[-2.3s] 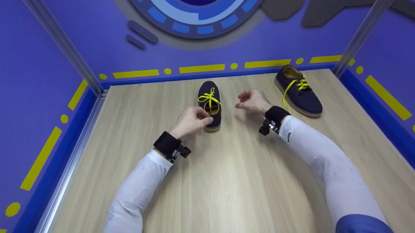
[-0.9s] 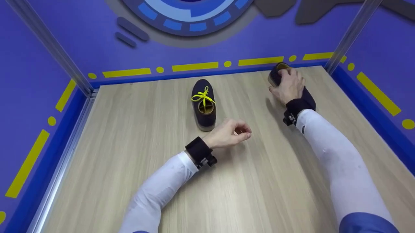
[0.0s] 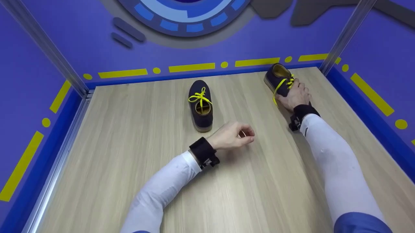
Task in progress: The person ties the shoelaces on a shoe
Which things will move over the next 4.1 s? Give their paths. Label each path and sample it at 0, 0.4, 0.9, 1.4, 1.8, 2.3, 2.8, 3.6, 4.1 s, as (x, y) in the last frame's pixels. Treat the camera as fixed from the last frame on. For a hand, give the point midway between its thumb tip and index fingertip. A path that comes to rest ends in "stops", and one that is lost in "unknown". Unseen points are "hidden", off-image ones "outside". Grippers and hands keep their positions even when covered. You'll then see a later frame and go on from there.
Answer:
navy shoe with yellow laces: (287, 88) (285, 89) (278, 91) (273, 94) (269, 98) (259, 104) (249, 117) (243, 128) (239, 128)
yellow shoelace: (288, 82) (287, 83) (282, 87) (278, 91) (274, 93) (265, 98) (255, 110) (247, 117) (240, 118)
left hand: (255, 141) (252, 136) (250, 133) (246, 126) (244, 120) (238, 113) (236, 113) (238, 130) (242, 133)
right hand: (288, 89) (287, 91) (282, 94) (278, 98) (275, 101) (265, 107) (255, 118) (249, 125) (247, 118)

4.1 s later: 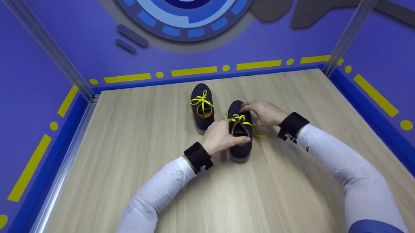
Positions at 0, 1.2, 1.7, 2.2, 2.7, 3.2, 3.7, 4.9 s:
left hand: (243, 135) (235, 127) (234, 110) (240, 112) (243, 112) (247, 115) (243, 115) (241, 113)
right hand: (249, 120) (252, 129) (256, 104) (249, 103) (248, 104) (245, 105) (243, 105) (246, 121)

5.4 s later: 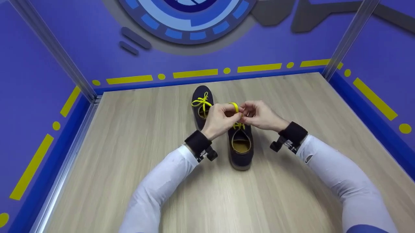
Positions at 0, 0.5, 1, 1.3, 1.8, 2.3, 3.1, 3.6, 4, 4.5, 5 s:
left hand: (243, 115) (243, 116) (242, 115) (238, 114) (231, 117) (215, 131) (230, 133) (232, 141) (239, 138) (243, 130) (243, 128)
right hand: (241, 119) (239, 115) (241, 112) (246, 113) (255, 118) (271, 133) (255, 130) (253, 136) stops

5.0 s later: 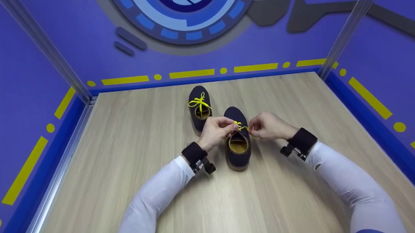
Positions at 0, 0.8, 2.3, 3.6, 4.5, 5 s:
right hand: (252, 135) (252, 122) (238, 120) (240, 125) stops

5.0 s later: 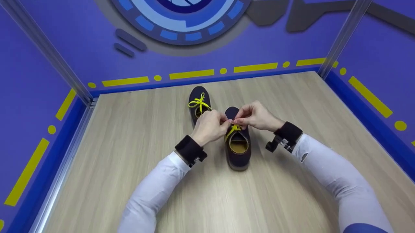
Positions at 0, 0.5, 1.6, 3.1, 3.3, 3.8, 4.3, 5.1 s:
left hand: (233, 126) (244, 136) (239, 124) (240, 126) stops
right hand: (238, 124) (240, 125) (239, 123) (241, 125) (240, 125) (243, 128) (249, 130) (243, 129)

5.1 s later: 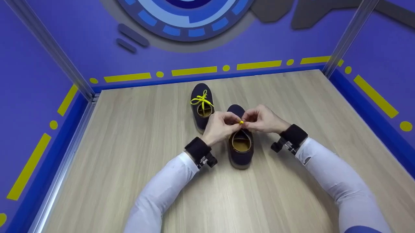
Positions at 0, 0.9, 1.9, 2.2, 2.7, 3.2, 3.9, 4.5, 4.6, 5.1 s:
left hand: (244, 126) (243, 126) (242, 126) (240, 128) (241, 129) (240, 127) (241, 128) (238, 128) stops

